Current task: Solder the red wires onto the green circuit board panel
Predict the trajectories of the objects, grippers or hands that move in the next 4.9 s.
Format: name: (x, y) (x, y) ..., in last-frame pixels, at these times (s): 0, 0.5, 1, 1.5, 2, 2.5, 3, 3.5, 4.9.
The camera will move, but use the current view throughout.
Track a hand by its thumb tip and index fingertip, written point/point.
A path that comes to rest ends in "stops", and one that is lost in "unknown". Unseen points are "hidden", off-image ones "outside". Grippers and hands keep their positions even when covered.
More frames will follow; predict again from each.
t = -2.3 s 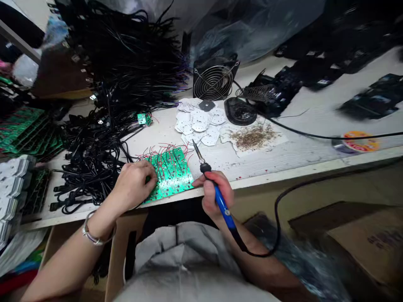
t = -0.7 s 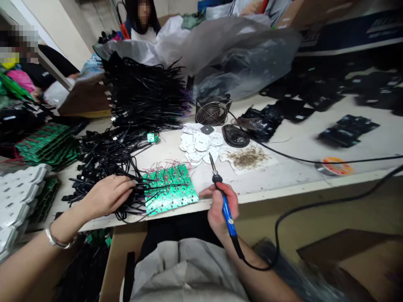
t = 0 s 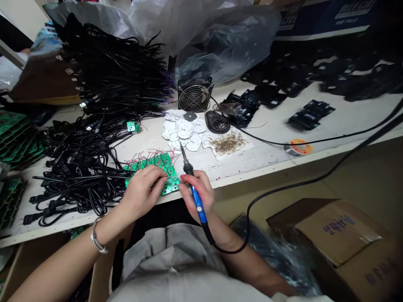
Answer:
blue soldering iron: (195, 192) (181, 221) (206, 235) (196, 243) (191, 240) (191, 240) (199, 236) (199, 237) (192, 244)
black USB cable: (131, 175) (120, 202) (110, 201) stops
left hand: (165, 177)/(166, 180) (148, 209)/(152, 211) (145, 197)/(145, 203) (146, 197)/(146, 203) (146, 193)/(146, 199) (146, 194)/(147, 199) (146, 194)/(146, 200) (147, 194)/(147, 200) (148, 197)/(148, 202)
right hand: (181, 184)/(180, 178) (166, 208)/(166, 211) (192, 220)/(184, 213) (182, 223)/(173, 221) (176, 221)/(167, 219) (176, 220)/(168, 218) (183, 218)/(176, 213) (183, 219)/(176, 214) (179, 224)/(170, 220)

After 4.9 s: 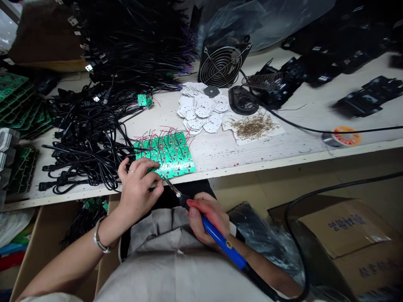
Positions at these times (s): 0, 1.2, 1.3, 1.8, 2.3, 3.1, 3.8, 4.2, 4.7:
blue soldering iron: (209, 228) (228, 210) (228, 209) (233, 197) (222, 171) (222, 170) (233, 169) (230, 171) (224, 171)
black USB cable: (121, 176) (121, 174) (121, 174) (122, 176) (113, 171) hidden hidden hidden hidden
black USB cable: hidden hidden hidden hidden hidden outside (94, 81) (114, 148) (138, 148)
left hand: (159, 177)/(159, 182) (160, 177)/(159, 182) (160, 177)/(159, 182) (159, 177)/(159, 181) (150, 173)/(153, 174) outside/(118, 19) (69, 94)/(83, 88) (103, 151)/(113, 145) (178, 145)/(179, 147)
right hand: (194, 207)/(186, 202) (216, 195)/(214, 185) (216, 195)/(214, 185) (218, 180)/(222, 172) (212, 160)/(214, 154) (210, 160)/(213, 152) (226, 155)/(228, 151) (223, 156)/(224, 152) (212, 158)/(209, 153)

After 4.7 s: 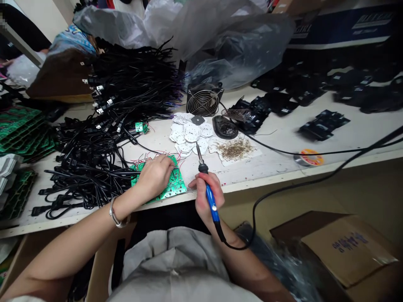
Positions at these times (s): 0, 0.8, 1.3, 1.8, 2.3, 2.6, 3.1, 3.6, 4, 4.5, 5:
blue soldering iron: (209, 191) (190, 186) (187, 195) (195, 196) (202, 198) (214, 208) (210, 199) (198, 194) (193, 192) (191, 191) (201, 192)
black USB cable: (133, 170) (127, 174) (120, 178) (116, 172) (129, 146) (133, 143) (137, 141) stops
left hand: (169, 167)/(170, 169) (166, 179)/(171, 179) (161, 187)/(167, 187) (161, 178)/(165, 180) (142, 168)/(142, 172) (158, 165)/(157, 170) (154, 166)/(153, 170) stops
right hand: (198, 179)/(195, 175) (178, 178)/(174, 171) (172, 186)/(169, 183) unknown

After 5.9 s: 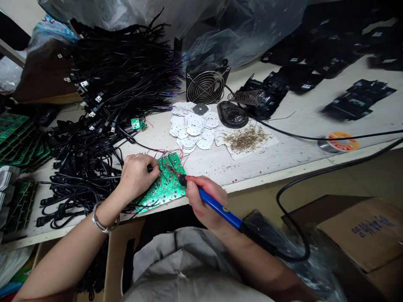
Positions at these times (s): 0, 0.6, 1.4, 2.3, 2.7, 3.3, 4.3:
blue soldering iron: (208, 200) (208, 200) (205, 193) (220, 190) stops
left hand: (154, 167)/(156, 171) (156, 170)/(156, 173) (156, 166)/(154, 172) (156, 168)/(154, 173) (155, 168)/(154, 173) (147, 156)/(151, 158) (63, 151)/(87, 156)
right hand: (190, 180)/(185, 179) (189, 181)/(184, 180) (185, 175)/(178, 180) (207, 175)/(208, 168) stops

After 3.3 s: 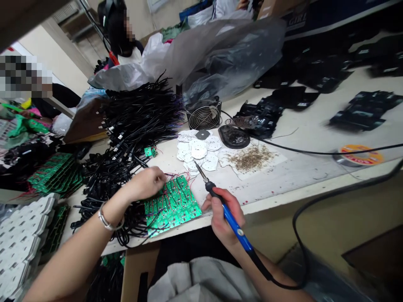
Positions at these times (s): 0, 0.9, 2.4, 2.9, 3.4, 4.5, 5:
blue soldering iron: (227, 211) (228, 213) (198, 236) (232, 261) (220, 256) (229, 253) (220, 241)
black USB cable: hidden (78, 160) (138, 203) (139, 192) stops
left hand: (158, 180)/(162, 182) (98, 180)/(111, 182) (171, 216)/(171, 221) (170, 205)/(170, 210) stops
right hand: (212, 197)/(212, 190) (214, 198)/(214, 191) (182, 218)/(178, 217) (210, 234)/(201, 229) (200, 231)/(193, 230) (205, 227)/(198, 224) (196, 217)/(191, 221)

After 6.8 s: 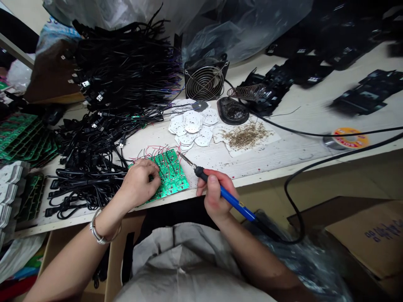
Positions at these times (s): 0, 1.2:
left hand: (157, 176)/(158, 182) (130, 102)/(130, 97)

